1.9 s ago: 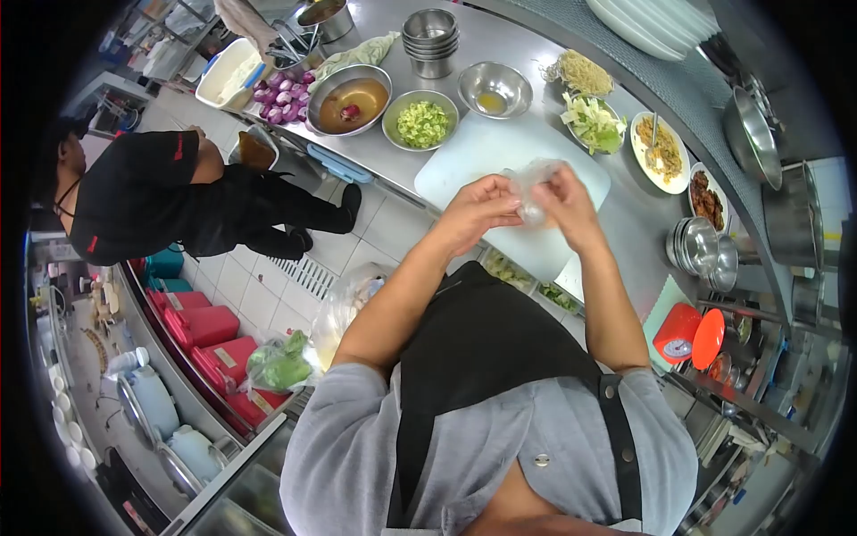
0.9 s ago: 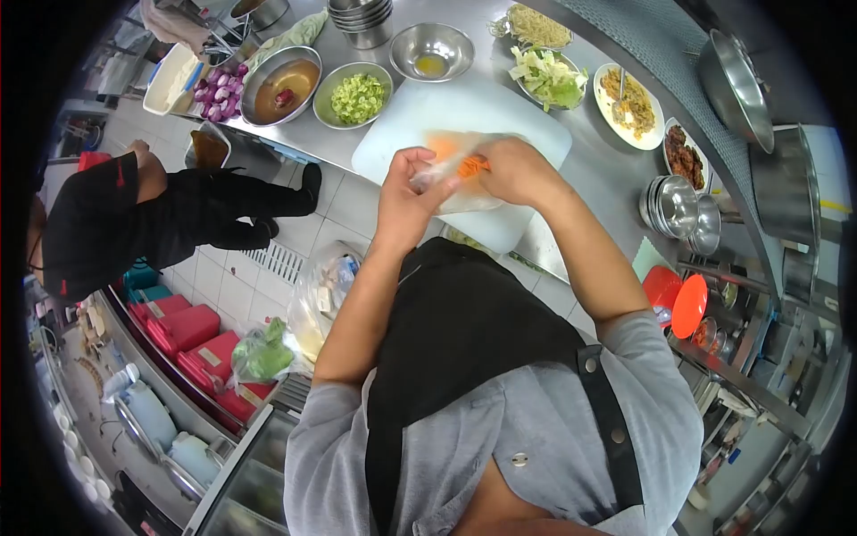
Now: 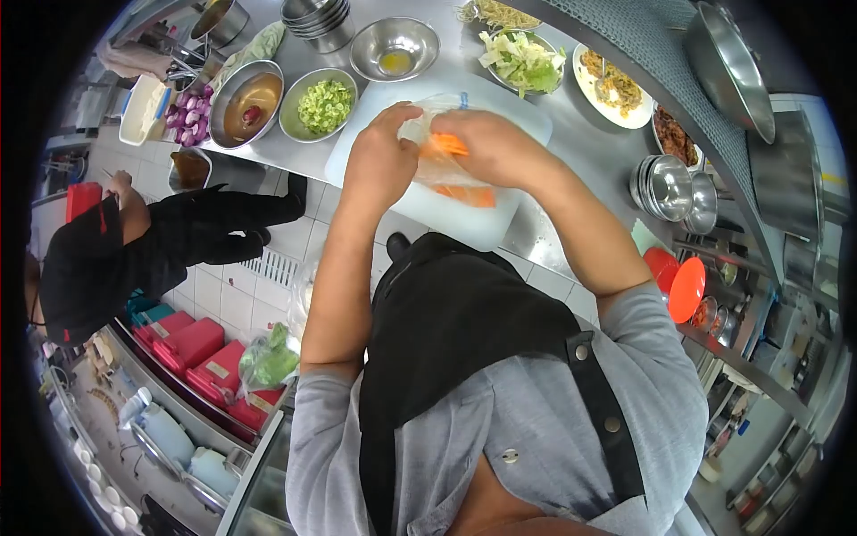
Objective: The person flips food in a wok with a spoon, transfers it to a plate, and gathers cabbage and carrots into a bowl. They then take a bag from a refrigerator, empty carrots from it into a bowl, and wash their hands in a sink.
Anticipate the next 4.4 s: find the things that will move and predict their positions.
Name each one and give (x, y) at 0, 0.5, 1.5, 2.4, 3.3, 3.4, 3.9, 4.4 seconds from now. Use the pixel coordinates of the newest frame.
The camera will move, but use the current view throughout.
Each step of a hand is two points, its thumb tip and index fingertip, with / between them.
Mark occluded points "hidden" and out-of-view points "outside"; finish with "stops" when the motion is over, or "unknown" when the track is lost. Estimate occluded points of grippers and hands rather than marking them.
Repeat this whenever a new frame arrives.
clear plastic bag of carrot strips: (445, 154) (467, 135) (466, 149) (560, 233) (603, 439) (615, 446) (669, 442) (653, 411)
handful of shredded carrots: (446, 143) (485, 96) (508, 47) (521, 62) stops
left hand: (398, 136)/(410, 105) (440, 136)/(438, 93) (434, 182)/(415, 133) (512, 288)/(509, 209) (605, 453)/(605, 441) (620, 452)/(616, 446) (675, 439)/(674, 438) (654, 410)/(654, 407)
right hand: (452, 142)/(439, 135) (481, 108)/(476, 89) (506, 53)/(510, 33) (534, 248)/(540, 231) (590, 457)/(590, 454) (601, 470)/(598, 467) (657, 432)/(657, 429) (652, 414)/(650, 412)

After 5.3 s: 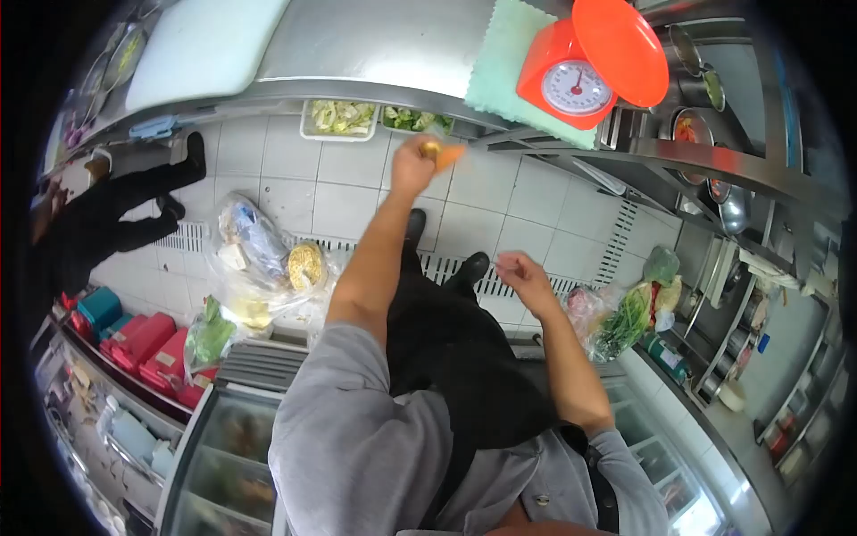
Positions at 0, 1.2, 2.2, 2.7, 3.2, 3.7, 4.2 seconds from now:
left hand: (429, 145)/(433, 139) (649, 281)/(646, 272) (733, 245)/(728, 238) (707, 177)/(701, 171) (701, 182)/(692, 179) (645, 170)/(634, 162) (646, 171)/(642, 172)
right hand: (496, 270)/(497, 256) (653, 343)/(650, 338) (708, 298)/(706, 297) (757, 216)/(755, 212) (738, 180)/(734, 176) (714, 197)/(712, 196) (710, 191)/(708, 189)

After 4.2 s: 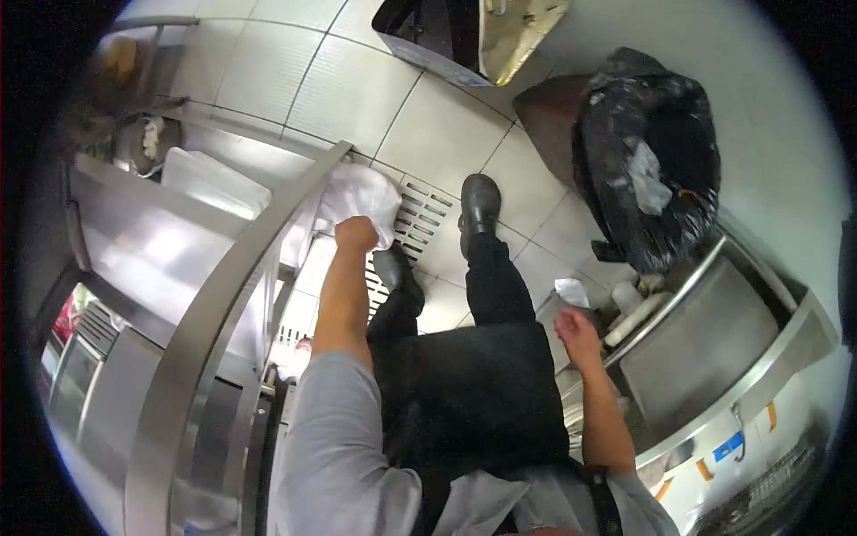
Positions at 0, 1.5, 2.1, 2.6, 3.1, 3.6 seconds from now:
knotted white plastic bag: (358, 202) (715, 332) (711, 321) stops
metal faucet handle: (732, 410) (732, 410) (734, 408) (734, 413) (734, 413) (730, 386)
left hand: (364, 230)/(361, 229) (663, 469)/(665, 455) (743, 429)/(747, 427) (721, 435)/(713, 431) (720, 428)/(721, 421) (753, 394)/(756, 387)
right hand: (554, 321)/(557, 310) (740, 370)/(734, 368) (738, 412)/(735, 404) (725, 428)/(722, 420) (733, 426)/(730, 419) (728, 403)/(734, 389)

